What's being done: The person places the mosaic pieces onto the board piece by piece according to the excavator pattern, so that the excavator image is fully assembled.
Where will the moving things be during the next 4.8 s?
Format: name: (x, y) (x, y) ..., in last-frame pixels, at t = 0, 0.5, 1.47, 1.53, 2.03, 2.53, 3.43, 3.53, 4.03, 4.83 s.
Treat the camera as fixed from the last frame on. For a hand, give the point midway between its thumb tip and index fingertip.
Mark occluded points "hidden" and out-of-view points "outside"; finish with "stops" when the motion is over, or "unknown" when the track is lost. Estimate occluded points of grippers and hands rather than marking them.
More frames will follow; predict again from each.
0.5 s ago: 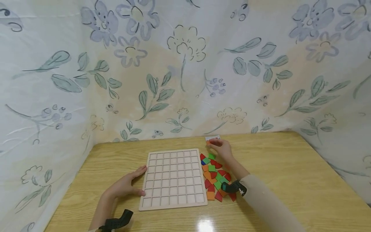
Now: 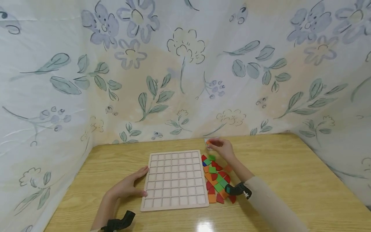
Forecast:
orange square tile: (209, 143) (198, 156) (182, 160) stops
right hand: (210, 144) (198, 158) (183, 162) (182, 162) (182, 162) (187, 160) (216, 169) (218, 170) (228, 173) (228, 176)

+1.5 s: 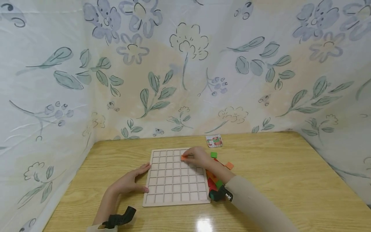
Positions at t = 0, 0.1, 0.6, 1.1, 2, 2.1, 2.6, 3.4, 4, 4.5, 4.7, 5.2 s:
red quarter-circle tile: (229, 176) (229, 176) (229, 176) (229, 176) (229, 176) (229, 176) (229, 176) (228, 175) (230, 173) (231, 172) (231, 170) (229, 164)
right hand: (184, 159) (184, 160) (184, 159) (189, 158) (218, 167) (220, 167) (229, 171) (229, 174) (231, 174) (230, 174) (231, 172) (230, 165)

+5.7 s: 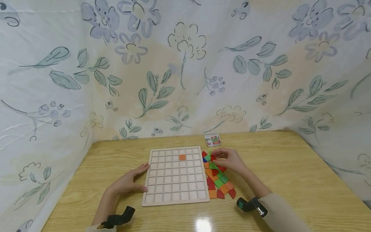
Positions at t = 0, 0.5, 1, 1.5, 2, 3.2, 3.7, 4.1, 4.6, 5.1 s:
red quarter-circle tile: (213, 158) (195, 157) (189, 157) stops
right hand: (213, 158) (194, 159) (189, 160) (188, 158) (187, 160) (212, 158) (218, 160) (213, 158) (204, 152) (204, 152)

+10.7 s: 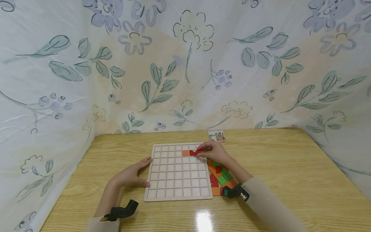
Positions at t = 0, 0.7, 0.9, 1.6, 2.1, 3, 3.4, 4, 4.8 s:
red quarter-circle tile: (198, 152) (186, 153) (180, 154) stops
right hand: (199, 153) (185, 155) (180, 155) (178, 156) (179, 156) (218, 154) (221, 158) stops

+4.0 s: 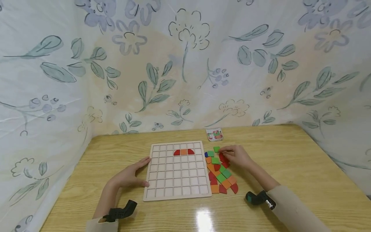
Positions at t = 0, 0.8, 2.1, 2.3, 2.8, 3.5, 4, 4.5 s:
red quarter-circle tile: (221, 156) (220, 157) (220, 152) (220, 152) (213, 150) (180, 155) (160, 163) (154, 159)
right hand: (222, 154) (221, 156) (220, 154) (221, 153) (213, 152) (180, 157) (160, 164) (153, 162)

